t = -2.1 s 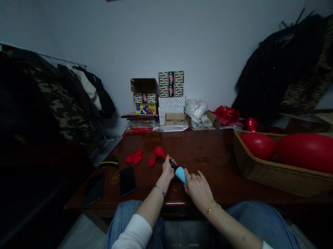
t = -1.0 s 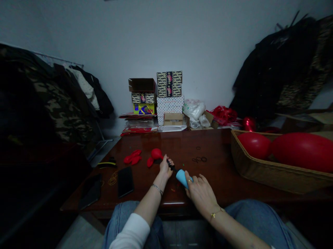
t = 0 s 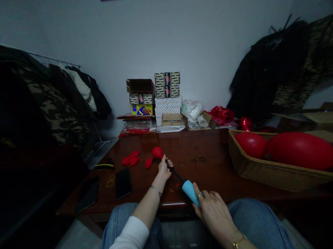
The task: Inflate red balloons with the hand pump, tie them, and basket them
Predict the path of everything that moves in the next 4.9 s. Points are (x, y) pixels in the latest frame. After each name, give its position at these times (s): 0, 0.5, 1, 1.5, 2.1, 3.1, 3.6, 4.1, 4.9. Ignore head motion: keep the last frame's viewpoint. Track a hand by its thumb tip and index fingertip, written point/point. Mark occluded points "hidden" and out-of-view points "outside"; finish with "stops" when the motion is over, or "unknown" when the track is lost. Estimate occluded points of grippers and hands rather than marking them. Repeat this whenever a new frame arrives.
light blue hand pump: (188, 187) (181, 178) (178, 177) (188, 188) (178, 176) (182, 177) (180, 180) (188, 189) (182, 182)
right hand: (197, 202)/(194, 186) (187, 188)/(186, 174) (186, 190)/(184, 175) (198, 202)/(193, 186) (185, 187)/(183, 172) (191, 188)/(188, 175) (189, 193)/(186, 179) (199, 204)/(193, 187) (190, 195)/(188, 181)

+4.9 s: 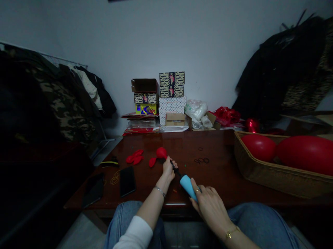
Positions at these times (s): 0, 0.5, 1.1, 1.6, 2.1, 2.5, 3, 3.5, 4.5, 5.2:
light blue hand pump: (186, 182) (192, 189) (180, 177) (191, 190) (187, 185) (180, 177) (190, 188) (191, 187) (191, 190) (180, 176)
right hand: (194, 196)/(192, 182) (202, 205)/(197, 188) (187, 187)/(186, 174) (202, 207)/(198, 189) (196, 198)/(192, 183) (186, 188)/(185, 175) (200, 206)/(195, 187) (200, 200)/(195, 184) (201, 207)/(196, 188) (185, 187)/(185, 174)

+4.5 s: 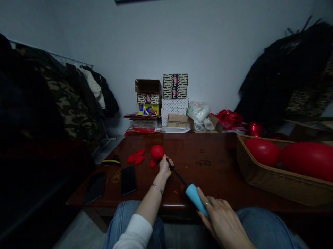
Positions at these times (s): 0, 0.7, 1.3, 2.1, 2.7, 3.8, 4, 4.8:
light blue hand pump: (192, 192) (181, 178) (191, 191) (178, 173) (192, 186) (192, 187) (197, 191) (184, 173)
small red balloon: (157, 152) (164, 155) (159, 149) (163, 151) (163, 147) (159, 148) (160, 148) (162, 143)
left hand: (166, 154)/(168, 158) (172, 158)/(174, 162) (168, 152)/(169, 156) (172, 154)/(172, 157) (172, 150)/(173, 153) stops
right hand: (202, 209)/(197, 190) (186, 188)/(186, 175) (200, 209)/(196, 190) (183, 183)/(183, 171) (201, 203)/(198, 186) (204, 208)/(200, 190) (210, 214)/(205, 194) (191, 188)/(191, 171)

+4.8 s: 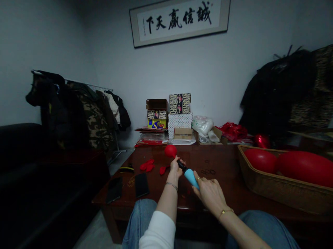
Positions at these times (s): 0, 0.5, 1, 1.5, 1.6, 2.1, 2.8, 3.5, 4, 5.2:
light blue hand pump: (189, 175) (201, 186) (195, 175) (196, 181) (198, 183) (201, 187) (193, 179) (199, 184) (191, 179) (192, 176)
right hand: (195, 186)/(194, 173) (211, 201)/(208, 185) (201, 185)/(200, 173) (205, 194)/(202, 179) (208, 197)/(204, 181) (212, 201)/(207, 185) (201, 192)/(199, 178) (208, 197)/(204, 182) (198, 191)/(197, 178) (199, 186)/(198, 174)

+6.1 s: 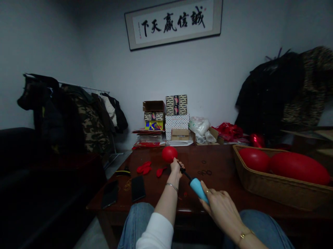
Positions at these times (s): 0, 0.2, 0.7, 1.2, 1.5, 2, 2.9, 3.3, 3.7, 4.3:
light blue hand pump: (196, 185) (192, 177) (191, 180) (201, 189) (193, 180) (192, 182) (194, 182) (190, 179) (198, 189) (195, 183)
right hand: (204, 197)/(201, 183) (198, 188)/(197, 176) (199, 191)/(197, 178) (210, 204)/(207, 187) (201, 191)/(198, 178) (200, 195)/(197, 180) (202, 194)/(199, 179) (197, 189)/(195, 177) (208, 204)/(204, 188) (203, 194)/(200, 180)

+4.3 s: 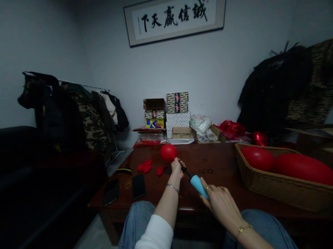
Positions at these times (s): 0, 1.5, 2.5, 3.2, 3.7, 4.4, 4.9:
light blue hand pump: (196, 182) (191, 176) (196, 184) (193, 180) (202, 189) (189, 178) (198, 189)
left hand: (178, 157)/(179, 160) (180, 157)/(181, 161) (170, 156)/(175, 160) (178, 158)/(180, 162) (175, 157)/(176, 160) (177, 159)/(179, 162) (173, 159)/(173, 162)
right hand: (204, 194)/(201, 180) (197, 188)/(196, 175) (204, 196)/(202, 181) (199, 191)/(198, 177) (212, 205)/(208, 188) (196, 188)/(194, 176) (208, 205)/(204, 187)

